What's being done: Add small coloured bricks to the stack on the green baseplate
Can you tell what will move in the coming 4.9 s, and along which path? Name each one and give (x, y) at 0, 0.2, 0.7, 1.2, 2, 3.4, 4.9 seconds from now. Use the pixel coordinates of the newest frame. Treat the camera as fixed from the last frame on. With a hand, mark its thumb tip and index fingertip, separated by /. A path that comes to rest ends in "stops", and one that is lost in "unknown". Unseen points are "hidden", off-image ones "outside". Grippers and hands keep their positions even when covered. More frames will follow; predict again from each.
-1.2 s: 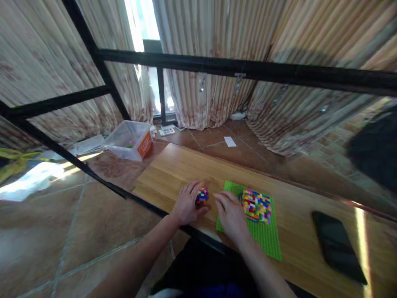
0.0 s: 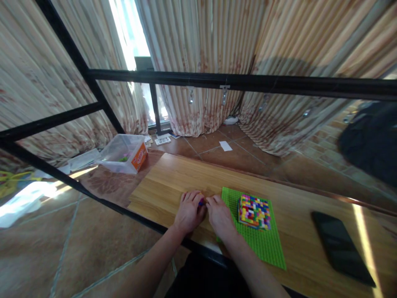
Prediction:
small light pink brick: hidden hidden hidden (269, 226) (265, 238) (260, 215) hidden
left hand: (204, 207)/(206, 201) (204, 206)/(205, 200) (204, 205)/(205, 198) (206, 206)/(207, 195) (268, 243)/(273, 240) (246, 236)/(247, 236) (244, 234)/(250, 242)
right hand: (209, 204)/(203, 204) (210, 207)/(204, 206) (241, 221)/(235, 220) (271, 228)/(265, 219) (269, 243)/(263, 236) (263, 217)/(260, 215) (247, 239)/(240, 233)

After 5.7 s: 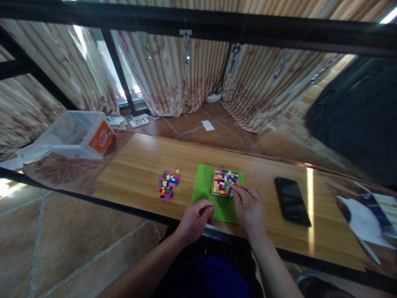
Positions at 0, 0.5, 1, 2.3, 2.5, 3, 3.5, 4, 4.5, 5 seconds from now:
small yellow brick: (177, 171) (177, 171) (177, 171) (194, 180) (197, 181) (219, 205) (212, 202) stops
left hand: (213, 208)/(217, 209) (214, 210)/(217, 210) (213, 210)/(217, 210) (176, 171)/(180, 170) (195, 182)/(198, 180) (220, 205)/(219, 206) (213, 201)/(212, 202) stops
right hand: (234, 191)/(230, 187) (234, 192)/(232, 187) (234, 197)/(230, 189) (237, 200)/(236, 189) (234, 207)/(231, 197) (240, 200)/(236, 194) (234, 190)/(232, 189) stops

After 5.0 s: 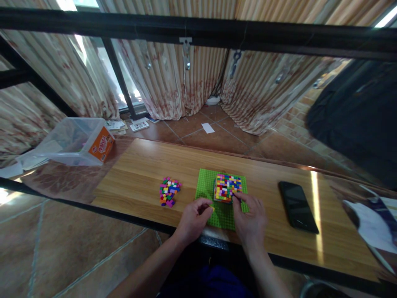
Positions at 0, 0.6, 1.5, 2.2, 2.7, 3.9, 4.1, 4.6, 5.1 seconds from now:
small yellow brick: (213, 209) (213, 209) (212, 208) (212, 209) (213, 209) (212, 211) (215, 210) (223, 208) (239, 196)
right hand: (235, 197)/(234, 196) (234, 197)/(233, 196) (233, 194)/(233, 193) (239, 193)/(240, 193) (237, 194)/(239, 191) (213, 214)/(209, 207) (212, 214)/(207, 210) (225, 213)/(221, 208) (240, 197)/(236, 195)

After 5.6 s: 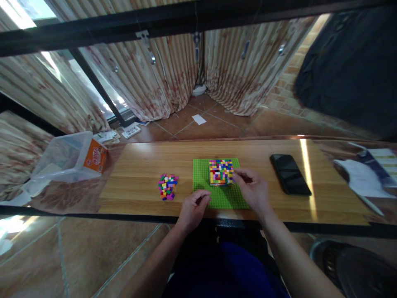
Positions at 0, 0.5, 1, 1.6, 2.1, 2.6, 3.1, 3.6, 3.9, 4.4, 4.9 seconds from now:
small purple brick: hidden hidden hidden hidden hidden (185, 202) (205, 208) (238, 182) (234, 174) (234, 175) hidden
small magenta brick: hidden hidden hidden hidden hidden (181, 202) (203, 208) (196, 198) stops
left hand: (210, 198)/(212, 196) (209, 198)/(212, 197) (209, 198)/(212, 197) (159, 207)/(159, 198) (164, 203)/(164, 192) (185, 205)/(188, 203) (206, 213)/(208, 214) (199, 201)/(199, 202) (195, 198)/(195, 200) stops
right hand: (233, 174)/(232, 172) (230, 171)/(231, 167) (228, 173)/(230, 167) (194, 202)/(190, 200) (172, 200)/(174, 197) (188, 206)/(188, 198) (208, 212)/(203, 215) (240, 185)/(234, 183) (237, 176)/(232, 176) (236, 178)/(232, 174) (235, 173)/(232, 174)

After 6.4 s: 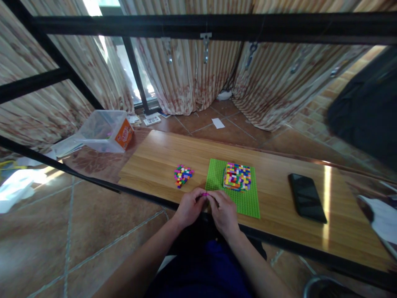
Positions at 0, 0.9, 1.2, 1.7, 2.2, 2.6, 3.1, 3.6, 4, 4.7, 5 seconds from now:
small magenta brick: (205, 195) (227, 179) (227, 179) hidden hidden hidden hidden hidden hidden hidden hidden
small magenta brick: hidden (206, 194) (207, 195) (207, 194) (209, 195) (210, 197) (234, 181) (232, 179) (230, 179) (230, 179) hidden
left hand: (207, 197)/(209, 201) (207, 196)/(209, 198) (207, 197)/(209, 199) (207, 198)/(209, 198) (208, 196)/(212, 197) (210, 199)/(215, 196) (226, 182)/(225, 175) (230, 177)/(228, 174) (229, 177)/(228, 174) (231, 177)/(228, 175) (229, 175)/(226, 177)
right hand: (209, 196)/(205, 195) (229, 181)/(227, 180) (229, 182)/(228, 181) (230, 184)/(226, 180) (229, 190)/(226, 182) (213, 200)/(208, 197) (240, 185)/(236, 182) (237, 182)/(233, 181) (235, 182)/(231, 180) (235, 183)/(230, 181) (240, 185)/(233, 180)

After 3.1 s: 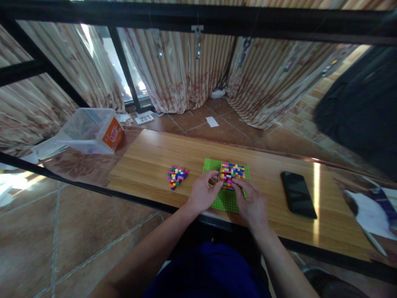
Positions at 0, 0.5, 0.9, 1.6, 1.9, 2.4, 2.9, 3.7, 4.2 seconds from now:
left hand: (221, 182)/(220, 175) (224, 177)/(223, 174) (224, 177)/(223, 174) (226, 177)/(222, 175) (224, 175)/(221, 177) (175, 192)/(174, 186) (188, 187)/(182, 163) (189, 182)/(190, 178) (188, 181)/(191, 178)
right hand: (235, 185)/(231, 182) (232, 183)/(227, 182) (230, 182)/(226, 181) (230, 183)/(225, 181) (235, 185)/(228, 180) (206, 201)/(201, 198) (191, 177)/(185, 170) (232, 188)/(226, 185) (235, 183)/(232, 183)

